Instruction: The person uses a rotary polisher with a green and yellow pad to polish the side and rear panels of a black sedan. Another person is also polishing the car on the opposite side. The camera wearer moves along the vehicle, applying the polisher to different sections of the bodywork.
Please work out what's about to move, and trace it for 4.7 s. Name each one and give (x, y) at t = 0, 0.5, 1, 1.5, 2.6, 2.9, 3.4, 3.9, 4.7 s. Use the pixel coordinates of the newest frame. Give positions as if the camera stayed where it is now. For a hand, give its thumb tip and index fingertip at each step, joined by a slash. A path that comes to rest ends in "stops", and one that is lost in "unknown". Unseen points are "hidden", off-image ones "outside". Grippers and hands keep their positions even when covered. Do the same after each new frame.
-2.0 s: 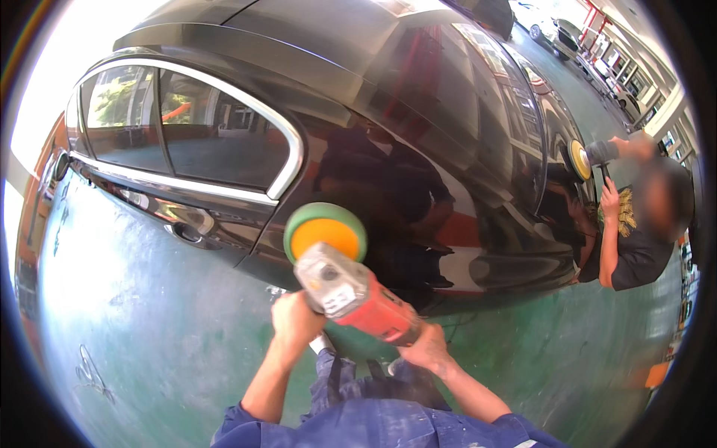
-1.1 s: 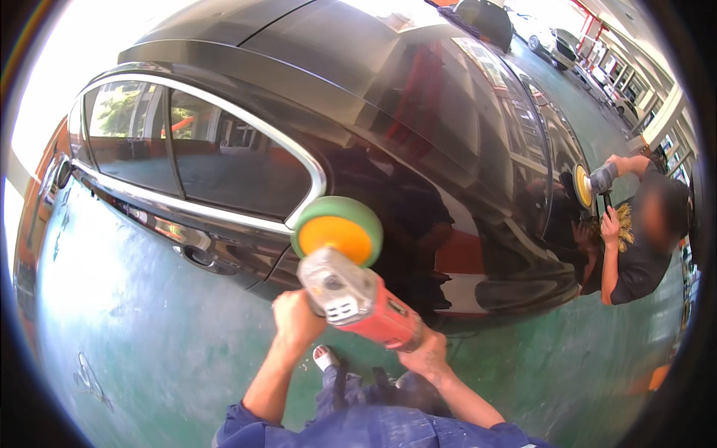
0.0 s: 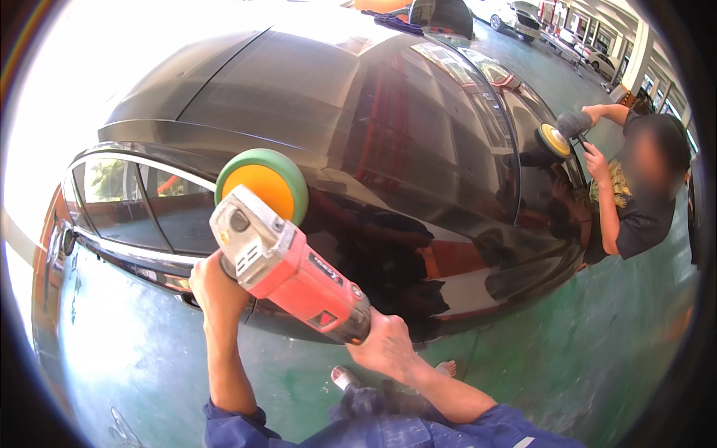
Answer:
red rotary polisher with green and yellow pad: (278, 255) (401, 281) (288, 265) (330, 290) (466, 253) (477, 268) (296, 244) (457, 288) (359, 294)
left hand: (258, 262)/(239, 259) (370, 299)/(358, 293) (270, 282)/(251, 279) (307, 306)/(291, 302) (422, 257)/(412, 251) (444, 275)/(435, 270) (266, 256)/(247, 254) (426, 308)/(418, 303) (349, 312)/(329, 303)
right hand: (347, 336)/(360, 321) (413, 357)/(430, 329) (355, 343)/(362, 326) (382, 361)/(388, 344) (460, 364)/(461, 354) (455, 362)/(458, 356) (351, 348)/(363, 337) (444, 368)/(450, 357) (399, 362)/(404, 348)

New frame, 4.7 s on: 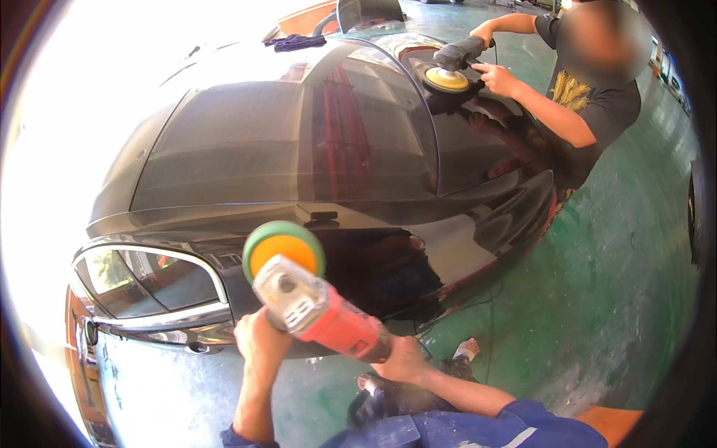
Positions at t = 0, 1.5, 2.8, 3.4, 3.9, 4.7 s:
red rotary polisher with green and yellow pad: (307, 302) (509, 261) (416, 279) (431, 279) (430, 271) (427, 270)
left hand: (297, 320)/(279, 315) (488, 271)/(482, 271) (407, 297)/(395, 294) (416, 295)/(406, 296) (411, 286)/(399, 286) (422, 281)/(408, 282)
right hand: (371, 357)/(375, 342) (500, 340)/(507, 335) (463, 347)/(464, 311) (481, 351)/(475, 331) (488, 343)/(481, 333) (482, 342)/(475, 326)

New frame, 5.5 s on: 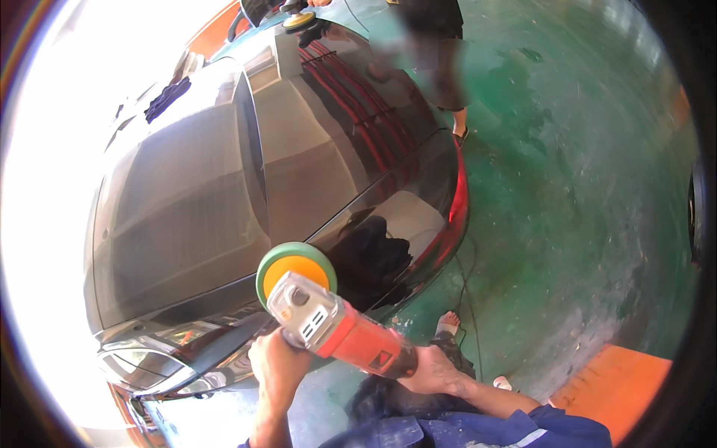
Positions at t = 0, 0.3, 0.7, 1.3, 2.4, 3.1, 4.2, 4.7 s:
red rotary polisher with green and yellow pad: (320, 317) (390, 263) (479, 212) (384, 322) (446, 282) (385, 334) (367, 339) (456, 248)
left hand: (312, 336)/(300, 336) (364, 289)/(353, 284) (443, 219)/(435, 219) (369, 347)/(363, 345) (423, 321)/(416, 321) (377, 360)/(367, 357) (352, 366)/(349, 365) (420, 290)/(413, 288)
right hand: (402, 371)/(400, 346) (447, 343)/(453, 329) (498, 309)/(505, 305) (446, 369)/(446, 333) (482, 344)/(490, 326) (439, 367)/(440, 349) (441, 371)/(441, 355) (497, 328)/(501, 320)

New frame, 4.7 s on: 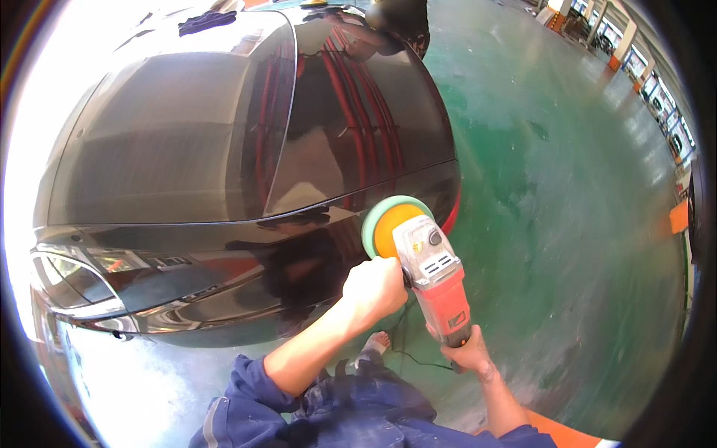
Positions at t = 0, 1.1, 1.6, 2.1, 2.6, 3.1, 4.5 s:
red rotary polisher with green and yellow pad: (430, 263) (410, 295) (397, 299) (555, 204) (433, 292) (264, 353) (388, 328)
left hand: (390, 289)/(383, 285) (372, 348)/(362, 345) (368, 361)/(357, 358) (540, 223)/(532, 222) (385, 357)/(376, 356) (226, 384)/(222, 382) (326, 381)/(325, 377)
right hand: (443, 348)/(447, 343) (456, 373)/(456, 357) (469, 375)/(467, 352) (552, 321)/(553, 314) (466, 384)/(470, 366) (330, 411)/(339, 390) (413, 401)/(422, 382)

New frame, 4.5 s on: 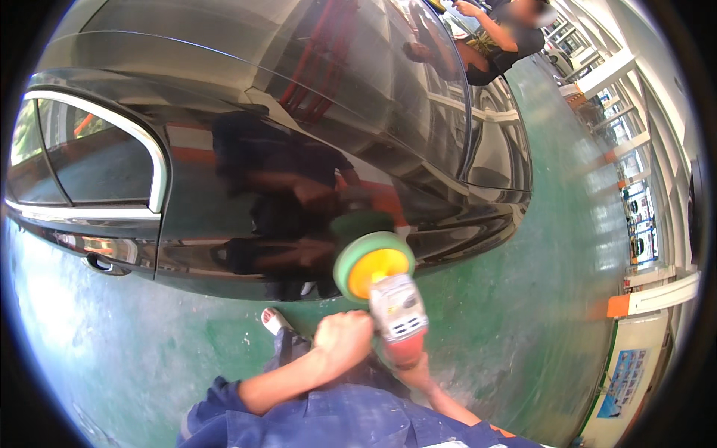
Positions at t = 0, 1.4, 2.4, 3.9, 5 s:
red rotary polisher with green and yellow pad: (394, 302) (258, 310) (274, 309) (270, 310) (239, 274)
left hand: (360, 335)/(357, 332) (245, 336)/(233, 333) (262, 330)/(250, 331) (255, 337)/(247, 335) (228, 290)/(221, 285)
right hand: (389, 364)/(396, 351) (315, 355)/(319, 338) (350, 354)/(357, 336) (348, 360)/(353, 343) (324, 317)/(335, 307)

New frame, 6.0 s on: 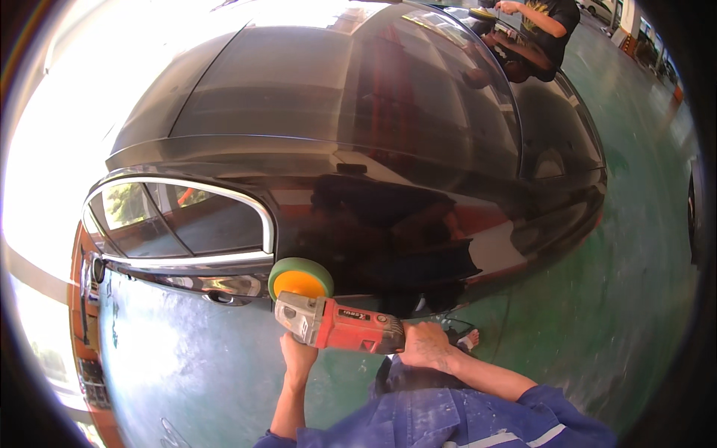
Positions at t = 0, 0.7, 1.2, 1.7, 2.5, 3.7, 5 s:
red rotary polisher with green and yellow pad: (325, 317) (372, 317) (327, 323) (475, 306) (394, 284) (412, 302) (441, 303)
left hand: (321, 329)/(314, 326) (360, 336)/(353, 333) (322, 337)/(314, 336) (454, 332)/(441, 334) (382, 305)/(376, 296) (396, 327)/(384, 324) (423, 325)/(413, 323)
right hand: (405, 348)/(409, 336) (443, 362)/(447, 350) (411, 361)/(415, 351) (507, 364)/(510, 348) (457, 327)/(460, 312) (445, 359)/(450, 341) (466, 364)/(471, 350)

